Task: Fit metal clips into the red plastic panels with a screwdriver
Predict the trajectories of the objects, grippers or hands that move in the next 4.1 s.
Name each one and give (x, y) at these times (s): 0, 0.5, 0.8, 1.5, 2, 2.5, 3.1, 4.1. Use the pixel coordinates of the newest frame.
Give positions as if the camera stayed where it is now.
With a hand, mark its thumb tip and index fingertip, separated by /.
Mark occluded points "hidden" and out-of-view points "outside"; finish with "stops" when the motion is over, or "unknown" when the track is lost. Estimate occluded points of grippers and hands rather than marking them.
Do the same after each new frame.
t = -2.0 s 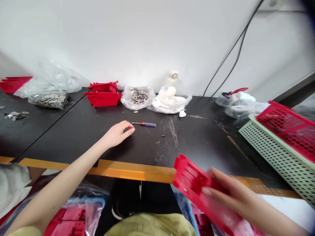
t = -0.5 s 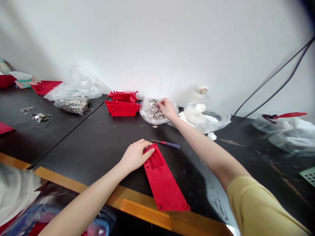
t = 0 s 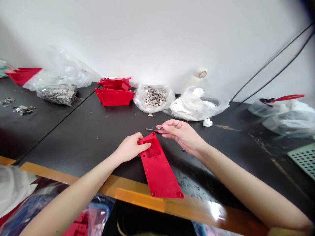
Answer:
small metal clip: (162, 127) (161, 131) (160, 133) (169, 125) (156, 139) stops
left hand: (151, 144)/(142, 145) (153, 145)/(145, 144) (152, 142)/(145, 143) (153, 142)/(146, 142) (154, 143)/(147, 143) (154, 145)/(146, 144) (152, 138)/(145, 142) (150, 139)/(151, 141)
right hand: (162, 126)/(161, 126) (156, 137)/(155, 138) (161, 130)/(161, 131) (167, 130)/(168, 123) (164, 142)/(155, 141) (163, 141)/(163, 150) (158, 136)/(162, 136) (157, 139)/(156, 139)

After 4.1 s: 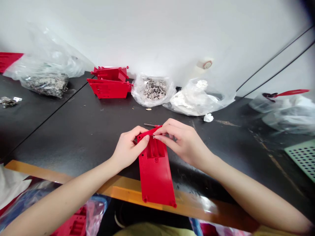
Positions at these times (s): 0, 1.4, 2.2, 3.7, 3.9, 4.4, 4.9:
red plastic panel: (156, 170) (154, 163) (151, 170) stops
purple-handled screwdriver: (155, 126) (155, 126) (163, 122) (159, 126) (158, 129) (155, 129) (157, 127)
left hand: (149, 136)/(150, 137) (148, 133)/(148, 135) (151, 137)/(147, 139) (149, 140)/(143, 143) stops
right hand: (157, 136)/(155, 136) (162, 125)/(168, 127) (167, 123)/(168, 122) (157, 120)/(165, 129) (153, 125)/(163, 134) (150, 125)/(161, 133) (151, 122)/(161, 130)

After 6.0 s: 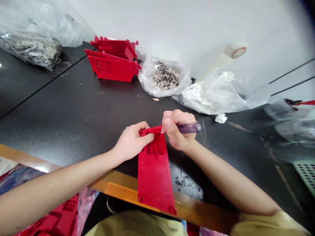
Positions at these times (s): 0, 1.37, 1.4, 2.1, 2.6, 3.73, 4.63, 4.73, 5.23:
red plastic panel: (155, 172) (160, 174) (159, 175) (158, 176) (159, 176) (159, 177) (158, 173) stops
purple-handled screwdriver: (177, 129) (180, 123) (177, 126) (178, 149) stops
left hand: (152, 135)/(149, 137) (162, 139)/(157, 140) (162, 139)/(157, 140) (161, 140)/(154, 139) (160, 142)/(157, 138) (157, 143)/(158, 136) (158, 137)/(155, 134) (158, 137)/(155, 135) (159, 135)/(150, 137)
right hand: (162, 121)/(171, 132) (163, 123)/(174, 126) (163, 126)/(173, 127) (163, 85)/(159, 84) (160, 90)/(158, 88) (161, 81)/(162, 79) (270, 60)/(258, 55) (249, 76)/(239, 79) (205, 93)/(208, 94)

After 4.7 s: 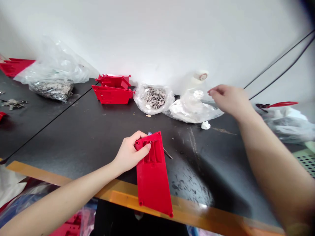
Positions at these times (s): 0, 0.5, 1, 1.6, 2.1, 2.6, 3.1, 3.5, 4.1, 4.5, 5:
small metal clip: hidden hidden hidden (163, 128) (149, 140) (146, 140) (149, 138) (152, 136) (156, 133) (153, 137) (150, 139)
right hand: (211, 93)/(207, 96) (188, 106)/(191, 107) (199, 105)/(201, 106) (167, 128)/(164, 123) (152, 138)/(151, 139) (148, 140)/(147, 141) (149, 142)/(146, 144) (148, 141)/(149, 144) (156, 131)/(156, 129) (153, 138)/(150, 131) (156, 138)/(147, 140)

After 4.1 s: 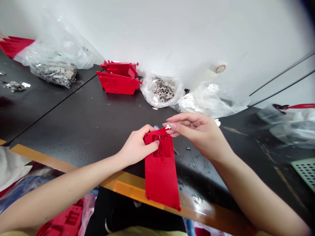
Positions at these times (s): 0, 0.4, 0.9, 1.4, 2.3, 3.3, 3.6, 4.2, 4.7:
red plastic panel: (161, 169) (161, 169) (161, 169) (162, 170) (163, 166) (163, 167) (156, 166) (152, 154) (151, 155)
small metal clip: (168, 127) (163, 130) (160, 133) (159, 136) hidden hidden hidden hidden hidden
left hand: (158, 143)/(156, 139) (158, 142)/(155, 138) (157, 142)/(155, 139) (158, 144)/(157, 138) (158, 140)/(159, 135) (153, 134)/(158, 136) (153, 132)/(149, 135) (131, 99)/(128, 100) (105, 82)/(102, 78)
right hand: (168, 124)/(167, 122) (164, 131)/(160, 125) (167, 132)/(157, 133) (161, 135)/(155, 136) (159, 134)/(171, 135) (161, 127)/(159, 127) (163, 127)/(160, 128) (159, 120)/(155, 120) (145, 98)/(143, 102)

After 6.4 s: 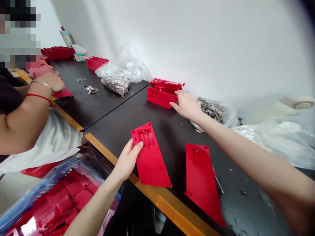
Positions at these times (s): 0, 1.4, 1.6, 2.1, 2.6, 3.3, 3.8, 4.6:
red plastic panel: (150, 157) (147, 149) (147, 149) (147, 150) (139, 152) (139, 154) stops
red plastic panel: (162, 98) (165, 129) (162, 137) (160, 136) (158, 139) (158, 139) (160, 149) (159, 153)
red plastic panel: hidden (167, 95) (167, 95) (167, 95) (167, 95) (162, 119) (166, 122) (164, 123)
left hand: (143, 140)/(145, 139) (138, 136)/(135, 133) (138, 136)/(137, 134) (142, 140)/(138, 138) (135, 145)/(126, 139) (132, 145)/(124, 144) stops
right hand: (171, 103)/(174, 93) (170, 127)/(174, 127) (166, 133)/(169, 133) (159, 135)/(167, 138) (162, 111)/(167, 117) (160, 125)/(162, 119) (161, 118)/(163, 117) (159, 120)/(164, 119)

